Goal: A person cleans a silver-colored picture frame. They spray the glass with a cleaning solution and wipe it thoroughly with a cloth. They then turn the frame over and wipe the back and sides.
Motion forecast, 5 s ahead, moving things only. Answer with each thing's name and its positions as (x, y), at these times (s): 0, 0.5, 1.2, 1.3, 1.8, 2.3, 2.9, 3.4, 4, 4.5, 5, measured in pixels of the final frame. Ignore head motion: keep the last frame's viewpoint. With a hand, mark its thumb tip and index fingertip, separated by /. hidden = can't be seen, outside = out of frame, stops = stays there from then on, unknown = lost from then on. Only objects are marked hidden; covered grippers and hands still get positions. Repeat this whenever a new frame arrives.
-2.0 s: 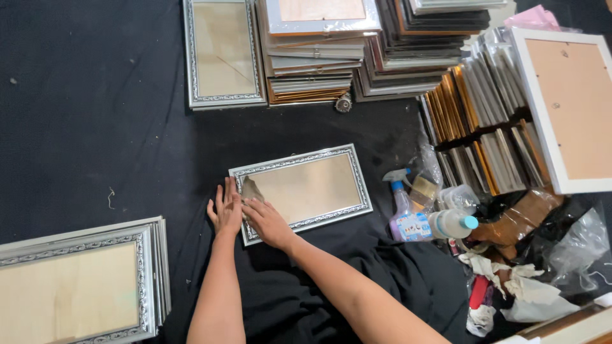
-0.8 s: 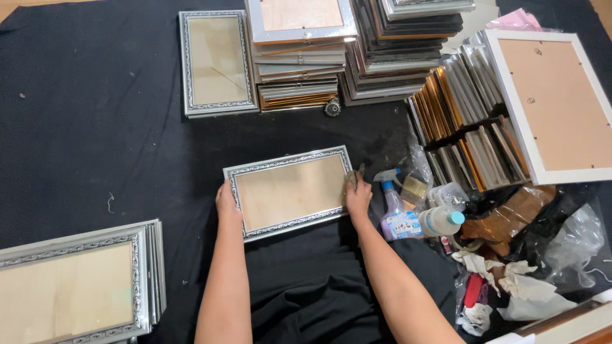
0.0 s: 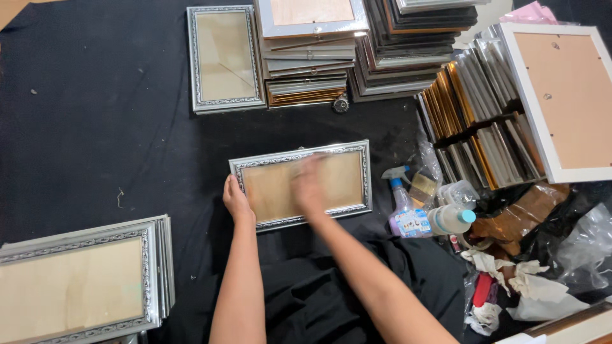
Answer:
ornate silver picture frame: (301, 185) (290, 195) (287, 194) (287, 193) (290, 193) stops
gray-brown wiping cloth: (308, 166) (259, 203) (333, 152) (335, 147) (353, 186) (351, 184) (341, 158) (338, 176) (323, 213) (311, 145) (318, 218)
left hand: (232, 174)/(232, 172) (228, 182)/(220, 176) (338, 160)/(336, 151) (347, 165)/(343, 144) (355, 193)/(360, 183) (350, 193)/(354, 184) (339, 164)/(339, 157) (333, 173)/(336, 164) (328, 223)/(334, 214) (309, 155)/(308, 145) (310, 221)/(315, 211)
right hand: (295, 178)/(299, 165) (360, 183)/(362, 177) (357, 187)/(351, 175) (358, 187)/(351, 175) (356, 183)/(351, 177) (357, 186)/(354, 177) (355, 183)/(355, 170) stops

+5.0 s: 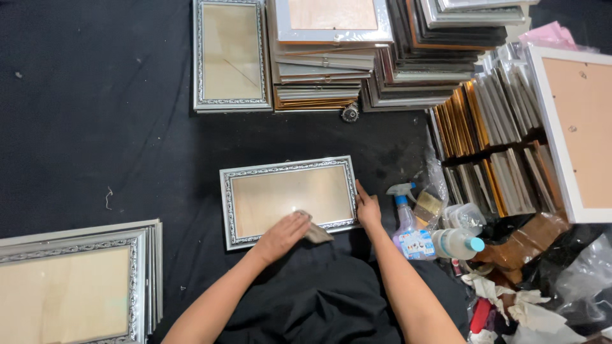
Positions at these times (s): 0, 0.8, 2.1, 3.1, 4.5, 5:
gray-brown wiping cloth: (313, 229) (310, 240) (291, 177) (269, 158) (270, 162) (252, 218)
left hand: (305, 235)/(311, 224) (300, 248)/(309, 239) (285, 184)/(290, 175) (270, 166)/(273, 155) (261, 172)/(264, 160) (238, 235)/(247, 220)

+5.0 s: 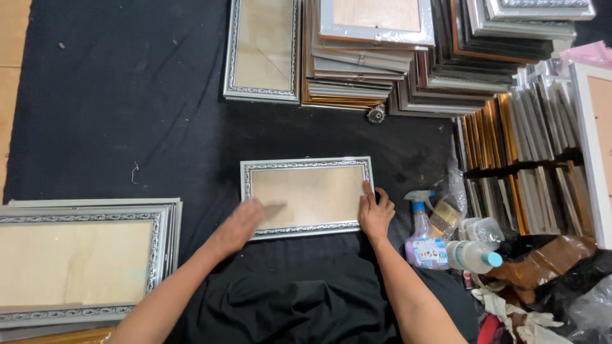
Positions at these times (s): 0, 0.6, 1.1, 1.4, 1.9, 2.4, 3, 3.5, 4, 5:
gray-brown wiping cloth: (269, 210) (284, 149) (315, 149) (290, 148) (375, 167) (261, 165) (374, 179) (250, 184) (349, 182) (279, 210)
left hand: (254, 225)/(264, 212) (285, 157)/(288, 147) (315, 160)/(321, 147) (290, 162)/(296, 148) (373, 175)/(380, 172) (263, 185)/(264, 170) (375, 194)/(383, 189) (247, 208)/(257, 193) (352, 193)/(360, 185) (278, 226)/(289, 219)
right hand: (363, 198)/(365, 183) (364, 197)/(367, 182) (363, 198)/(366, 183) (368, 198)/(380, 181) (373, 198)/(385, 184) (372, 196)/(385, 183) (378, 198)/(390, 185) (378, 197)/(390, 185) (382, 199)/(398, 189) (384, 198)/(397, 187)

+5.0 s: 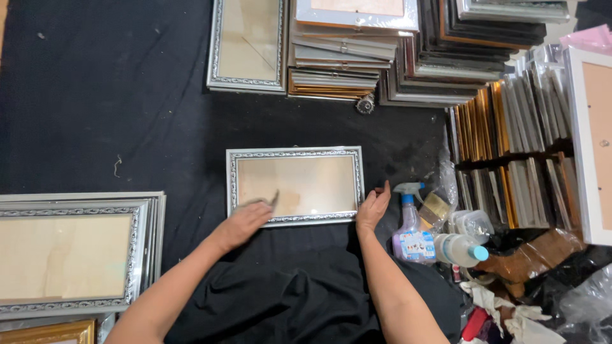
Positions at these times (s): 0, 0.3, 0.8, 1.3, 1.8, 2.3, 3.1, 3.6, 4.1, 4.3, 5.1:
ornate silver picture frame: (295, 186) (293, 187) (292, 187) (292, 187) (294, 186) (295, 189) (293, 191) (296, 188) (299, 183) (302, 187) (296, 202)
gray-brown wiping cloth: (265, 204) (337, 206) (282, 219) (283, 196) (244, 209) (247, 167) (352, 186) (368, 166) (217, 152) (253, 145) (347, 190)
left hand: (264, 220)/(275, 213) (344, 225)/(357, 221) (269, 224)/(283, 222) (283, 206)/(274, 185) (197, 192)/(217, 180) (236, 195)/(223, 178) (231, 194)/(222, 179) (224, 157)/(228, 160) (218, 156)/(225, 161) (220, 157)/(225, 167) (204, 178)/(216, 187)
right hand: (375, 191)/(388, 180) (383, 191)/(389, 182) (386, 188)/(387, 181) (291, 192)/(294, 178) (235, 231)/(220, 222) (238, 178)/(231, 165) (348, 191)/(352, 178) (371, 172)/(376, 163) (215, 165)/(214, 147) (258, 156)/(255, 146) (344, 199)/(348, 179)

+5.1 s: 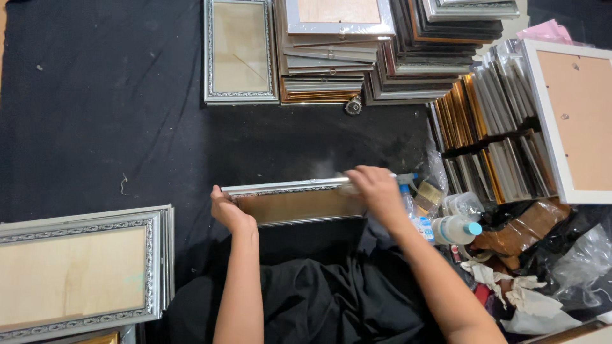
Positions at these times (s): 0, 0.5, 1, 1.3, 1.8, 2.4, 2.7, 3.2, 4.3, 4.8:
ornate silver picture frame: (302, 201) (303, 192) (303, 191) (304, 190) (306, 185) (315, 166) stops
gray-brown wiping cloth: (350, 183) (357, 181) (359, 166) (335, 174) (342, 174) (276, 158) (249, 167) (253, 164) (328, 154) (397, 129)
left hand: (218, 183)/(229, 191) (251, 172)/(245, 161) (322, 175)/(311, 180) (327, 186)/(313, 176) (270, 195)/(262, 185) (202, 161)/(241, 160) (212, 151)/(234, 160) (220, 143)/(238, 155) (227, 143)/(237, 157) (221, 148)/(233, 159)
right hand: (347, 192)/(349, 172) (356, 182)/(362, 173) (365, 169)/(364, 163) (309, 185)/(313, 168) (340, 169)/(348, 166) (273, 157)/(274, 147) (248, 168)/(251, 154) (235, 163)/(235, 146) (325, 158)/(318, 147) (413, 137)/(415, 128)

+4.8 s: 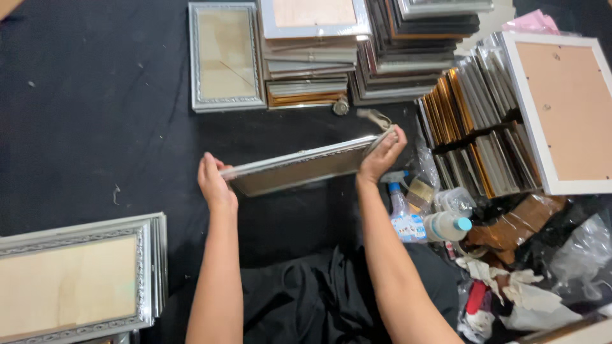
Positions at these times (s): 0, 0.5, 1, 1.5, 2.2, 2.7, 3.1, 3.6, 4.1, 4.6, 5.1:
ornate silver picture frame: (302, 167) (310, 156) (274, 172) (280, 175) (279, 174) (282, 178) (282, 178) (275, 179) (276, 173) (274, 175) (293, 157)
gray-brown wiping cloth: (379, 128) (271, 115) (204, 150) (235, 162) (196, 186) (217, 184) (217, 172) (301, 154) (269, 155) (313, 155) (311, 179)
left hand: (206, 154)/(218, 165) (232, 183)/(238, 187) (187, 162)/(218, 175) (203, 166)/(213, 168) (195, 165)/(228, 172) (199, 165)/(235, 170) (197, 168)/(229, 170) (199, 144)/(225, 161) (205, 146)/(227, 156) (203, 145)/(224, 161) (302, 126)/(281, 126)
right hand: (395, 135)/(397, 127) (269, 129)/(278, 108) (212, 171)/(210, 148) (190, 184)/(184, 160) (192, 175)/(181, 159) (229, 173)/(217, 159) (202, 177)/(220, 152) (304, 144)/(297, 138) (266, 147)/(261, 143) (323, 134)/(318, 131) (347, 146)/(336, 146)

